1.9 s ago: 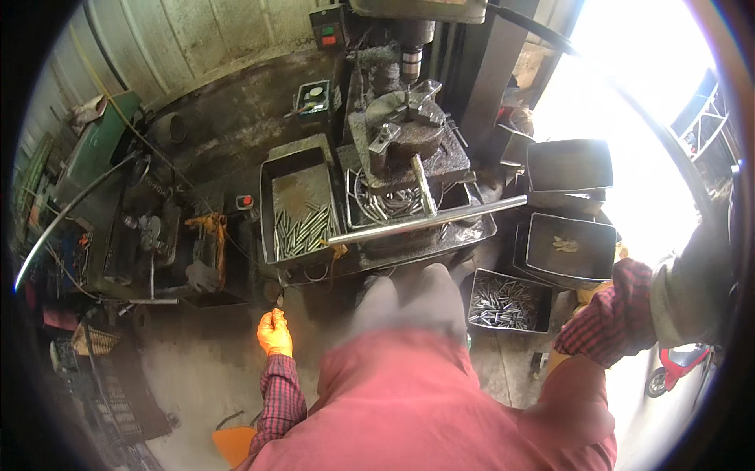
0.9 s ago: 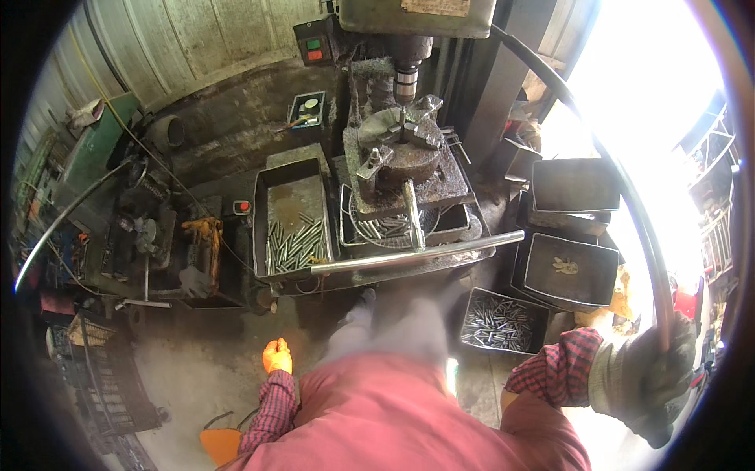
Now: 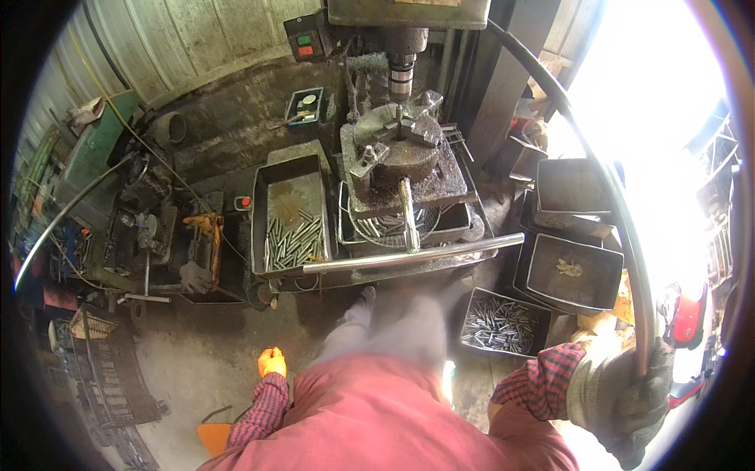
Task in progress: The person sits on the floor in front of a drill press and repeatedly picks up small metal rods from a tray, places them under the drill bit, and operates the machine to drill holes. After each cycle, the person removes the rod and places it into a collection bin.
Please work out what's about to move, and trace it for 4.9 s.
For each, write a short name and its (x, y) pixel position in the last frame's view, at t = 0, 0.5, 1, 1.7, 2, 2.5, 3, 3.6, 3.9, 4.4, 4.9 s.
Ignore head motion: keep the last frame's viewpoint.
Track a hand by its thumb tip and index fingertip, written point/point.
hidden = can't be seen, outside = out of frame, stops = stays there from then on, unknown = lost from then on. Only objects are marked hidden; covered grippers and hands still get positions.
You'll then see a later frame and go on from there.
long metal drill press feed lever: (604, 174) (596, 176) (588, 177) (603, 173) (609, 172) (617, 172) (623, 159) (644, 155) (652, 135) (641, 110) (641, 110)
left hand: (276, 347)/(279, 354) (274, 351)/(277, 356) (273, 351)/(276, 356) (277, 348)/(280, 353) (277, 350)/(279, 355) (277, 348)/(280, 353) (274, 327)/(276, 329) (343, 265)/(328, 228) (362, 274)/(354, 244) (350, 279)/(355, 267) (396, 267)/(390, 235)
right hand: (670, 347)/(648, 374) (650, 352)/(638, 373) (644, 365)/(630, 385) (670, 350)/(672, 352) (670, 352)/(674, 353) (681, 345)/(667, 369) (692, 336)/(675, 369) unknown

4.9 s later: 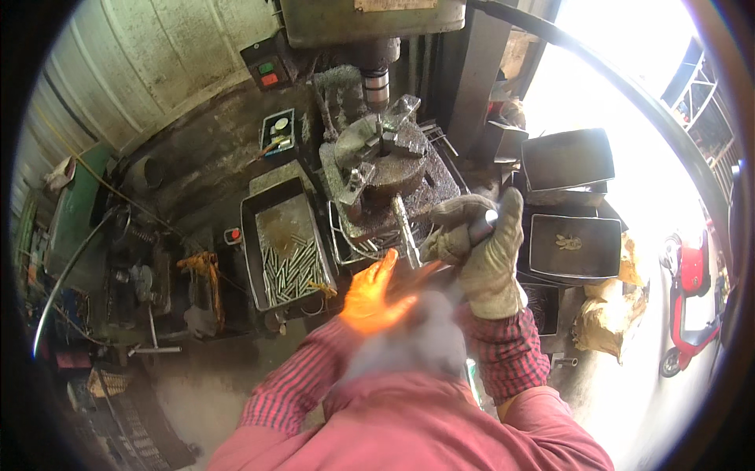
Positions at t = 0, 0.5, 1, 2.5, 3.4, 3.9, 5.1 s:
small steel rod: (381, 140) (382, 132) (380, 130) (250, 269) (231, 287) (238, 308) (261, 324)
left hand: (401, 284)/(390, 254) (387, 137)/(379, 133) (384, 133)/(378, 132) (254, 266)/(253, 247) (217, 285)/(228, 280) (248, 308)/(242, 298) (264, 325)/(257, 308)
right hand: (517, 193)/(445, 216) (347, 314)/(360, 263) (405, 329)/(396, 297) (480, 328)/(483, 308) (487, 337)/(487, 320) (481, 336)/(481, 319) (468, 338)/(474, 319)

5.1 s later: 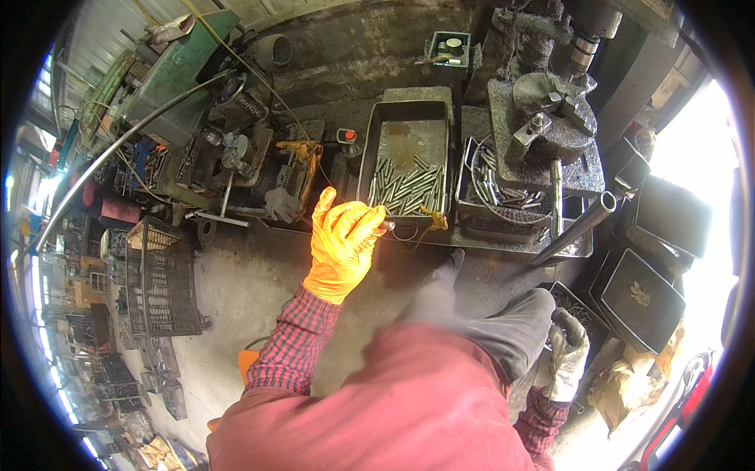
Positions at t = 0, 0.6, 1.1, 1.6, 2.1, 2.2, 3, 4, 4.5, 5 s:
steel T-handle chuck wrench: (564, 239) (564, 239) (564, 239) (553, 247) (574, 227) (574, 229) (553, 243) (595, 286) (575, 285) (569, 254)
small steel rod: (385, 225) (394, 177) (556, 88) (561, 91) (562, 90) (561, 90) hidden hidden (562, 99) (562, 99)
left hand: (378, 228)/(384, 206) (390, 178)/(391, 178) (548, 82)/(550, 83) (560, 99)/(551, 92) (562, 101)/(554, 95) (563, 101)/(554, 94) (353, 171)/(352, 159) (369, 315)/(367, 320) (361, 298)/(363, 305) (369, 261)/(368, 263)
right hand: (549, 329)/(560, 314) (547, 339)/(557, 320) (563, 344)/(574, 328) (506, 254)/(513, 244) (502, 247)/(530, 214) (484, 252)/(507, 219) (624, 231)/(626, 239) (658, 258)/(654, 255) (640, 263)/(641, 262) (626, 237)/(631, 242)

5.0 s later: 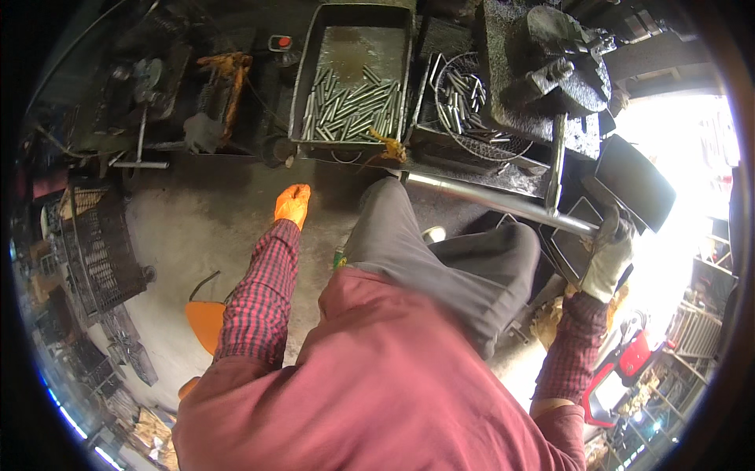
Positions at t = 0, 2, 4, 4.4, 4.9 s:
left hand: (306, 190)/(305, 192) outside outside (296, 38)/(292, 30) (365, 43)/(350, 21)
right hand: (609, 212)/(611, 217) (592, 205)/(597, 225) unknown

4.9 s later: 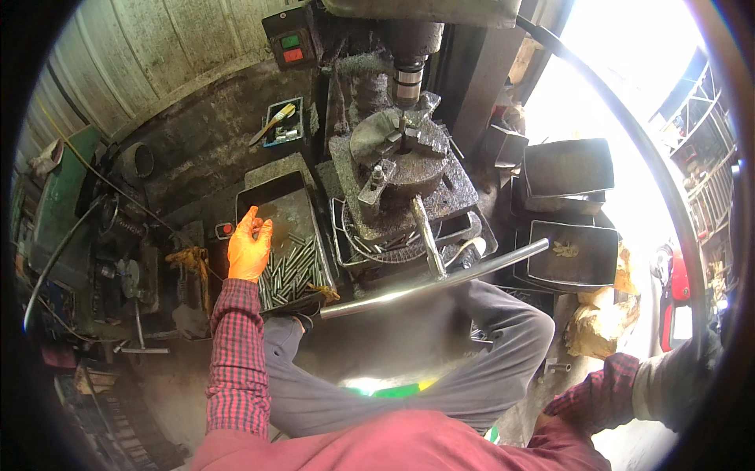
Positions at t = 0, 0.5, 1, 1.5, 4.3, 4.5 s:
long metal drill press feed lever: hidden (638, 158) (631, 164) (624, 167) (672, 186) (695, 216)
small steel rod: hidden hidden hidden hidden (320, 249) (355, 251)
left hand: (269, 223)/(254, 208) (272, 230)/(257, 215) (271, 232)/(256, 216) (271, 233)/(256, 217) (323, 256)/(326, 248) (355, 260)/(359, 254)

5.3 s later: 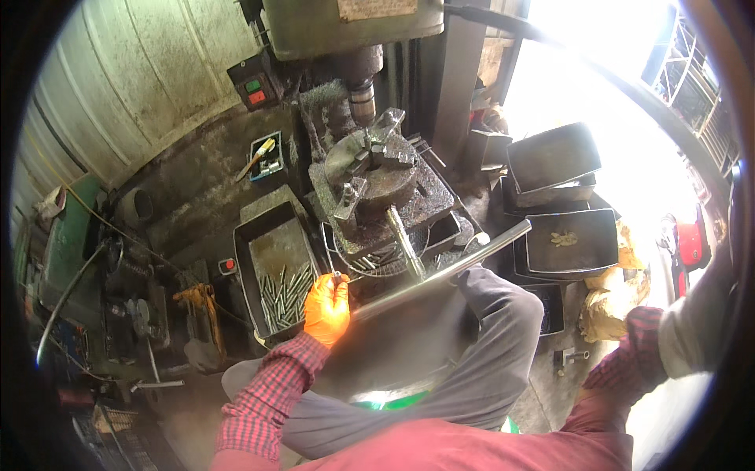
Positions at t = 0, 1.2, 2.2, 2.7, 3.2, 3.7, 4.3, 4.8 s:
steel T-handle chuck wrench: (426, 283) (410, 273) (426, 285) (425, 282) (423, 287) (419, 284) (418, 274) (424, 284)
small steel rod: (337, 277) (342, 150) (363, 141) (361, 140) (364, 143) stops
left hand: (342, 283)/(344, 280) (340, 151)/(341, 145) (366, 145)/(364, 148) (362, 147)/(363, 147) (369, 152)/(365, 148) stops
right hand: (706, 235)/(687, 216) (390, 314)/(398, 251) (552, 214)/(560, 200) (367, 334)/(355, 292) (462, 263)/(485, 232) (438, 264)/(463, 240) (399, 283)/(410, 262) (472, 253)/(488, 236)

